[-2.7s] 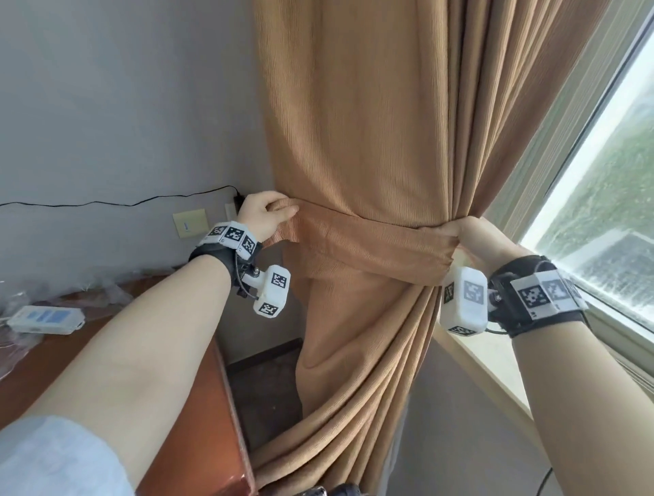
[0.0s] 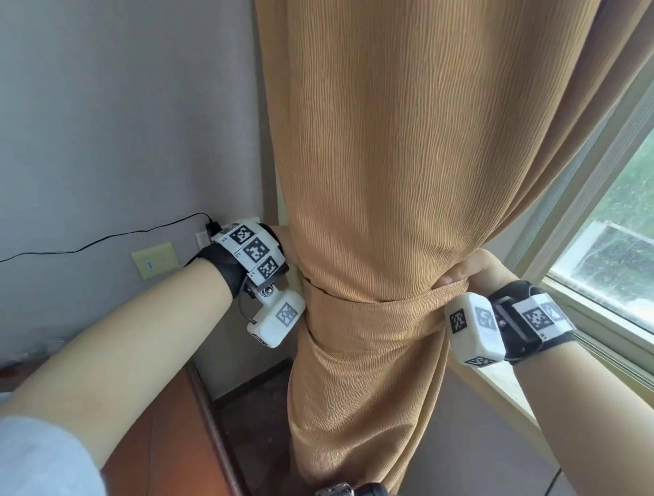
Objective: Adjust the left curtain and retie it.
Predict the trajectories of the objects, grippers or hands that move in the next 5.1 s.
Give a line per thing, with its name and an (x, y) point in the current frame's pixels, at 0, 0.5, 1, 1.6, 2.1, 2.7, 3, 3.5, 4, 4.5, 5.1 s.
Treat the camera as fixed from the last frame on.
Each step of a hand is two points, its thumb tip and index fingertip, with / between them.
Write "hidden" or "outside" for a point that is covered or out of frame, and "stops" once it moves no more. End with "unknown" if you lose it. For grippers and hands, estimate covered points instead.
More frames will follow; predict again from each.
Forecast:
tan pleated curtain with white lining: hidden hidden (382, 222) (366, 219) (315, 208) (288, 210) (285, 204) (286, 198) (266, 199) (236, 185) (229, 179)
tan fabric tieback: hidden hidden (383, 292) (365, 274) (321, 301) (318, 299) (322, 284) (332, 290) (321, 273) (297, 273) (272, 271)

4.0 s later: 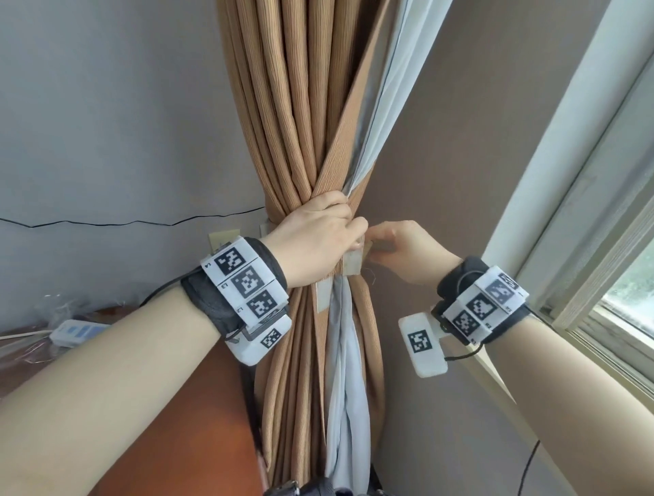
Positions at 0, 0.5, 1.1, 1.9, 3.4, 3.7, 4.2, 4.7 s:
tan pleated curtain with white lining: (317, 189) (296, 177) (291, 172) (297, 175) (325, 176) (326, 194) (326, 221) (329, 222)
tan fabric tieback: (355, 259) (335, 256) (313, 249) (318, 249) (344, 251) (345, 242) (326, 253) (323, 255)
left hand: (360, 238)/(349, 243) (323, 221)/(317, 222) (304, 214)/(308, 214) (300, 213)/(317, 213) (350, 238)/(345, 221) (334, 223)/(320, 209) (343, 277)/(346, 289) (347, 271)/(360, 278)
right hand: (368, 255)/(350, 249) (358, 249)/(351, 252) (308, 240)/(312, 238) (317, 228)/(323, 227) (345, 235)/(348, 237) (339, 226)/(350, 226) (338, 238)/(356, 237) (330, 247)/(358, 249)

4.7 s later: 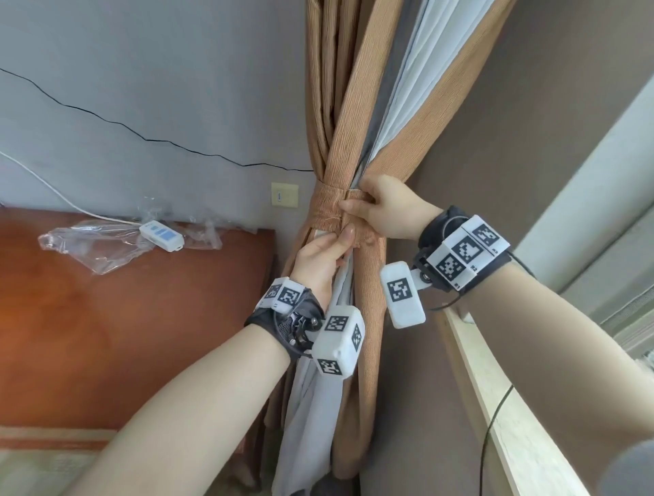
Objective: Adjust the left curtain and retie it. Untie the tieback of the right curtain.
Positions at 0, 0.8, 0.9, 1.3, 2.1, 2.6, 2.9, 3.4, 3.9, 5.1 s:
tan pleated curtain with white lining: (347, 179) (382, 198) (382, 202) (388, 214) (388, 214) hidden hidden hidden hidden hidden
tan fabric tieback: (335, 210) (369, 219) (372, 221) (371, 232) hidden hidden hidden hidden hidden hidden
left hand: (352, 230)/(359, 238) (405, 257)/(399, 280) (412, 271)/(405, 288) (427, 341)/(423, 343) unknown
right hand: (340, 201)/(364, 209) (387, 211)/(404, 204) (402, 213)/(411, 201) (457, 320)/(456, 318) unknown

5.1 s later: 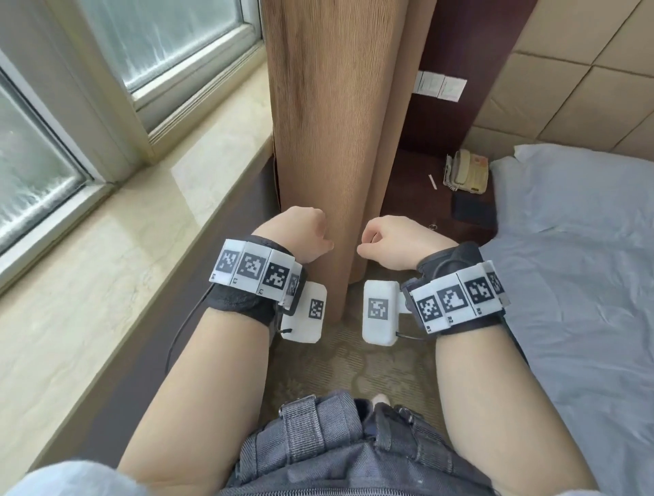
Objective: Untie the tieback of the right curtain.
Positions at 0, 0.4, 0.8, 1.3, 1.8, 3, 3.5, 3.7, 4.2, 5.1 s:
tan curtain: (337, 133) (337, 133) (337, 133) outside (387, 0) (416, 18) (409, 29) (412, 29) (420, 8) outside
tan fabric tieback: hidden hidden hidden hidden (325, 92) (366, 112) (374, 119) (387, 116) (407, 84) (416, 104)
left hand: (331, 238)/(321, 235) (336, 160)/(327, 159) (292, 99)/(283, 100) (298, 32)/(297, 30) (325, 53)/(328, 44) (376, 61)/(368, 69) (357, 62)/(353, 66) (357, 62)/(354, 65) (392, 56)/(386, 56) (400, 60)/(380, 80)
right hand: (358, 245)/(360, 244) (364, 153)/(363, 152) (329, 95)/(323, 93) outside/(305, 9) (355, 11)/(351, 25) (375, 90)/(382, 116) (374, 71)/(379, 82) (376, 81)/(397, 86) (414, 59)/(409, 62) (392, 31)/(409, 47)

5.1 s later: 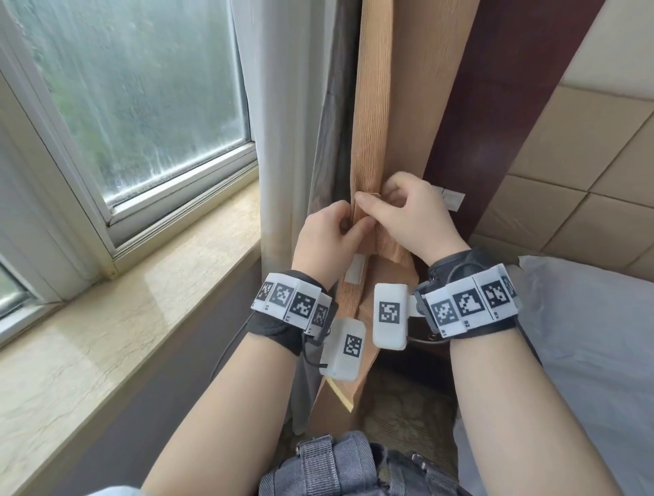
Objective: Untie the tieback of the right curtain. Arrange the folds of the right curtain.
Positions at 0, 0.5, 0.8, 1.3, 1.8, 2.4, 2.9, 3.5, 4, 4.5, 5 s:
tan curtain: (393, 164) (400, 162) (414, 153) (416, 145) (450, 149) (464, 130) (426, 125) (438, 134) (504, 139) (492, 129) (496, 131)
tan fabric tieback: (386, 261) (379, 254) (382, 241) hidden hidden hidden hidden hidden hidden hidden hidden
white sheer curtain: (288, 179) (288, 179) (288, 179) (288, 179) (288, 179) (297, 133) (335, 147) (342, 162) (376, 166) (391, 161) (381, 162)
left hand: (370, 216)/(349, 231) (395, 256)/(386, 247) (308, 156)/(271, 140) (378, 223)/(385, 227) (339, 153)/(316, 143) (311, 115)/(314, 134) (386, 187)/(383, 200) (379, 183)/(378, 187) (317, 124)/(276, 116) (378, 107)/(363, 123) (319, 116)/(318, 126)
right hand: (360, 192)/(379, 205) (352, 154)/(363, 179) (387, 144)/(384, 156) (349, 163)/(379, 150) (409, 191)/(411, 185) (442, 171)/(434, 159) (394, 137)/(382, 147) (414, 171)/(418, 143) (470, 186)/(462, 158) (443, 190)/(429, 174) (470, 180)/(461, 157)

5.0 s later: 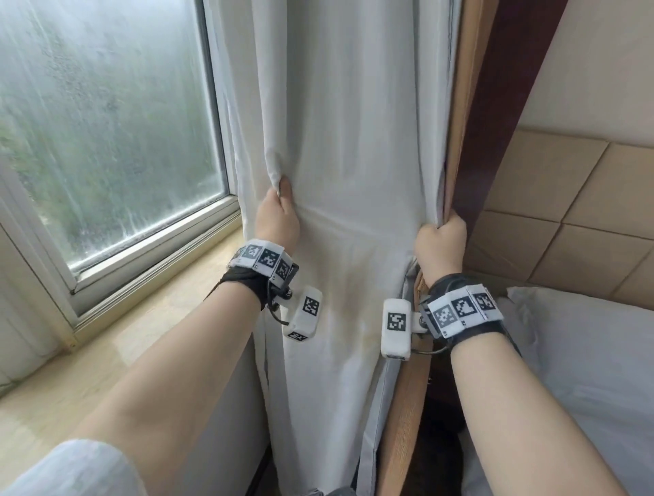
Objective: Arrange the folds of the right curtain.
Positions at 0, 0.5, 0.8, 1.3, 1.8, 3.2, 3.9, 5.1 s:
tan curtain: (451, 184) (395, 192) (381, 197) (386, 200) (379, 204) (456, 190) (429, 192) (402, 197)
white sheer curtain: (337, 225) (302, 235) (302, 237) (312, 233) (306, 243) (367, 226) (341, 234) (316, 236)
left hand: (282, 178)/(285, 185) (297, 192)/(271, 186) (301, 222)/(302, 215) (340, 245)/(339, 245) (352, 283)/(355, 284) (367, 215)/(372, 217) (316, 227)/(318, 234) (363, 245)/(366, 246)
right hand: (433, 231)/(423, 208) (385, 233)/(380, 219) (357, 241)/(350, 232) (358, 241)/(353, 239) (339, 233)/(355, 226) (422, 213)/(415, 215) (399, 214)/(400, 213) (350, 212)/(375, 211)

